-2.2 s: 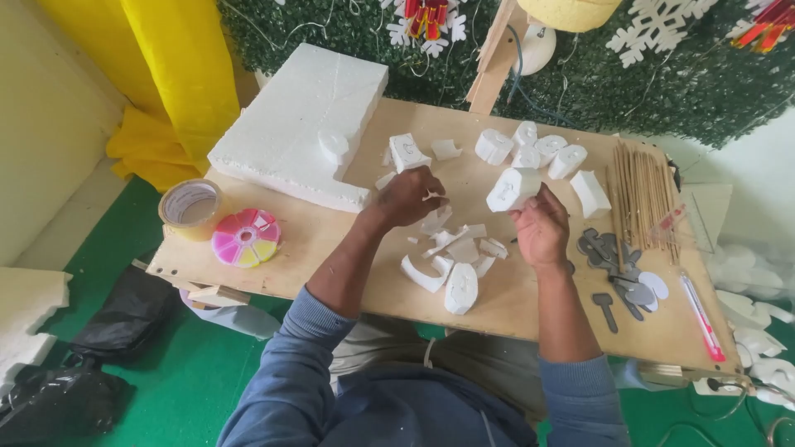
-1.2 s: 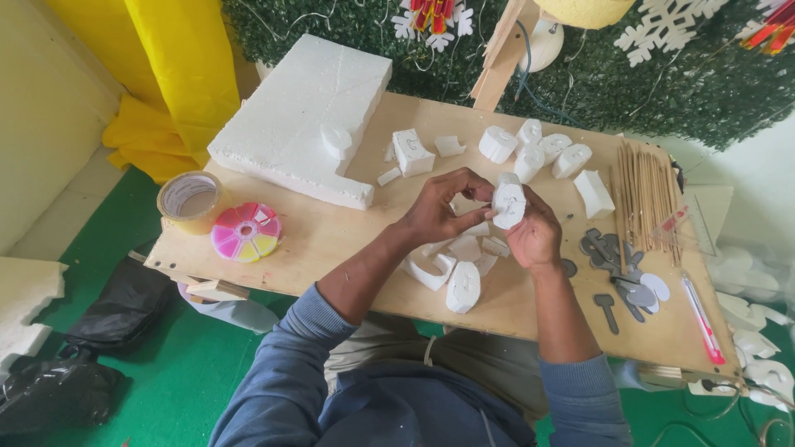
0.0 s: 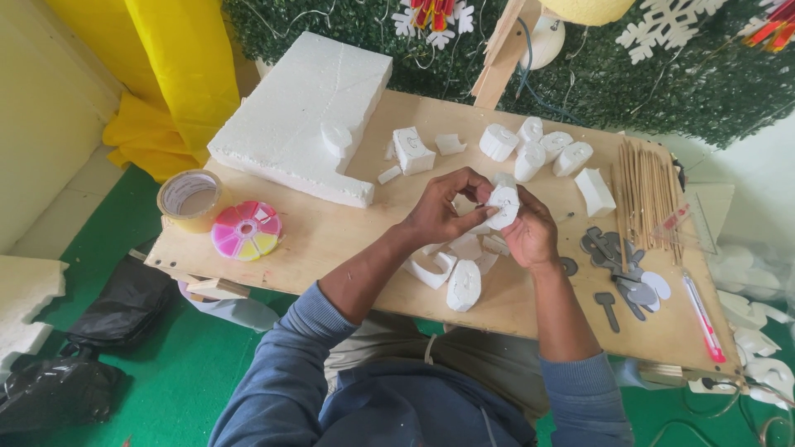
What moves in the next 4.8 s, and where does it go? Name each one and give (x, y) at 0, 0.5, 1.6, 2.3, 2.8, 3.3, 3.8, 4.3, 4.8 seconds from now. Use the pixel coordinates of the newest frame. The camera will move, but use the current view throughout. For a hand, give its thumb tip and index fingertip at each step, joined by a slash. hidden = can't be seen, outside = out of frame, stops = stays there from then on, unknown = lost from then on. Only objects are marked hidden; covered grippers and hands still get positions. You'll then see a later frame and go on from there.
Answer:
white oval foam letter: (502, 206) (503, 205) (488, 178) (487, 177) (487, 176) (490, 175) (496, 184) (492, 187) (486, 182)
left hand: (496, 213)/(492, 194) (491, 206)/(489, 196) (486, 202)/(486, 155) (488, 203)/(481, 150) (488, 204)/(480, 154) (485, 202)/(480, 153) (484, 204)/(483, 169) (481, 191)/(487, 167) (472, 176)/(474, 153)
right hand: (513, 210)/(502, 184) (513, 208)/(503, 179) (483, 202)/(507, 174) (483, 203)/(501, 178) (486, 203)/(503, 177) (500, 199)/(501, 184) (517, 192)/(521, 173) (514, 195)/(515, 177) (499, 202)/(508, 177)

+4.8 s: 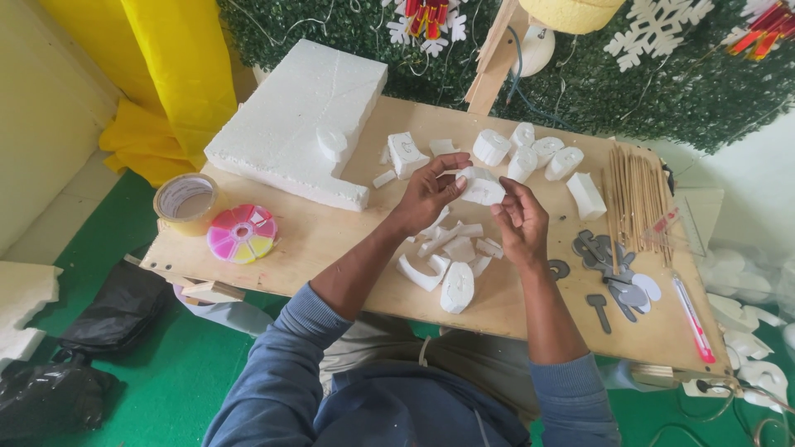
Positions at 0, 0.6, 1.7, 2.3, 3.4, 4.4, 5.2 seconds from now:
white oval foam letter: (481, 186) (492, 179) (487, 179) (479, 187) (484, 171) stops
right hand: (494, 206)/(502, 181) (505, 198)/(513, 177) (503, 195)/(506, 179) (484, 208)/(491, 195) (504, 181)/(499, 169) (477, 185)/(487, 162) (483, 183)/(492, 165)

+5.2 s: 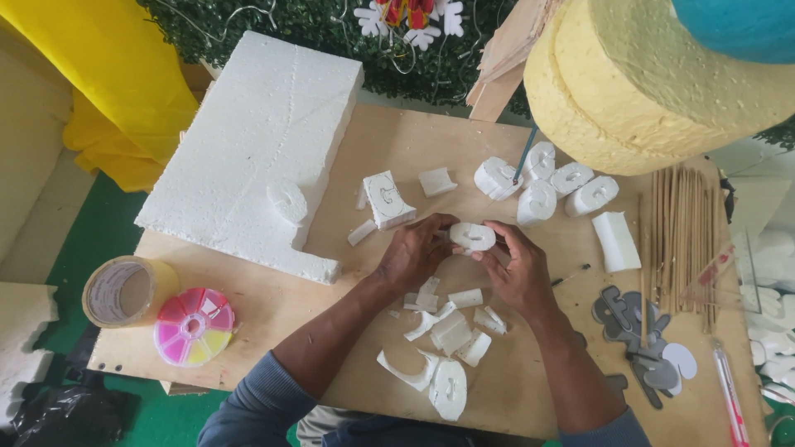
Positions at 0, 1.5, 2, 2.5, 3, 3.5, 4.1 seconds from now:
left hand: (454, 245)/(454, 223) (456, 235)/(454, 213) (458, 233)/(455, 212) (458, 230)/(456, 209) stops
right hand: (474, 252)/(488, 223) (476, 239)/(488, 211) stops

